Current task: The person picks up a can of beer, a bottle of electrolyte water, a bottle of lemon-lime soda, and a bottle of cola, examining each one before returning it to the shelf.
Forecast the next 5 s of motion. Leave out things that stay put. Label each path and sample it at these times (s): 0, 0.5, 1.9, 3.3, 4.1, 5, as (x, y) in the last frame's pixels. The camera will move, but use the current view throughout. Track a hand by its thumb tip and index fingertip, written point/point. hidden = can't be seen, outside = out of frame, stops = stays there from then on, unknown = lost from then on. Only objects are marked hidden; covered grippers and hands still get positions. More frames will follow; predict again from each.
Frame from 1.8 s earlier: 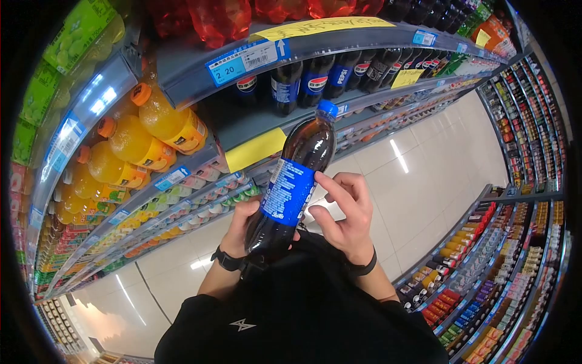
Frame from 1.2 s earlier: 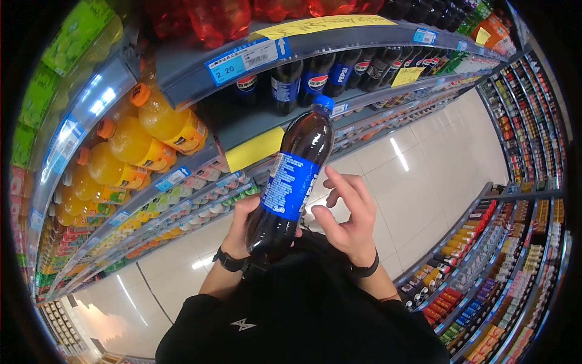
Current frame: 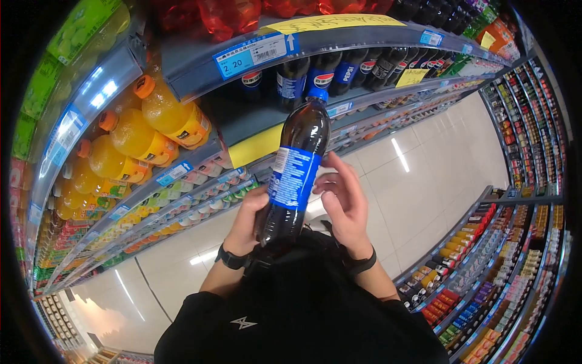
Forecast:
Pepsi cola bottle with blue cap: (296, 173) (311, 172) (328, 172) (339, 184) (343, 182) (339, 180)
left hand: (259, 188)/(295, 191) (304, 206)/(292, 170) (316, 224)/(305, 197) (318, 248)/(321, 211) (320, 239)/(322, 203) (320, 239)/(319, 205)
right hand: (321, 194)/(331, 154) (322, 172)/(311, 160) (369, 147)/(342, 135) (384, 146)/(348, 137) (399, 163)/(352, 137) (376, 158)/(331, 152)

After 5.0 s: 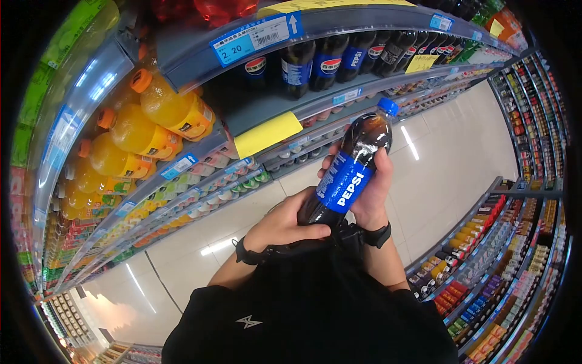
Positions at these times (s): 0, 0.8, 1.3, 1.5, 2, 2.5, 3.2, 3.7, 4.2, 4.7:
Pepsi cola bottle with blue cap: (349, 170) (348, 169) (339, 164) (335, 163) (338, 168) (330, 160) (332, 161) (329, 157) (301, 148) (274, 108)
left hand: (330, 233)/(328, 196) (329, 219)/(323, 190) (330, 212)/(326, 190) (327, 211)/(320, 190) (331, 220)/(325, 192) (323, 214)/(306, 180) (325, 213)/(314, 185) (321, 201)/(305, 170) (308, 179)/(289, 150) (257, 155)/(255, 144)
right hand: (388, 147)/(341, 140) (380, 139)/(344, 133) (368, 133)/(333, 127) (364, 131)/(333, 127) (378, 134)/(335, 126) (352, 129)/(332, 126) (359, 133)/(335, 122) (349, 140)/(338, 124) (295, 160)/(315, 121) (266, 114)/(277, 76)

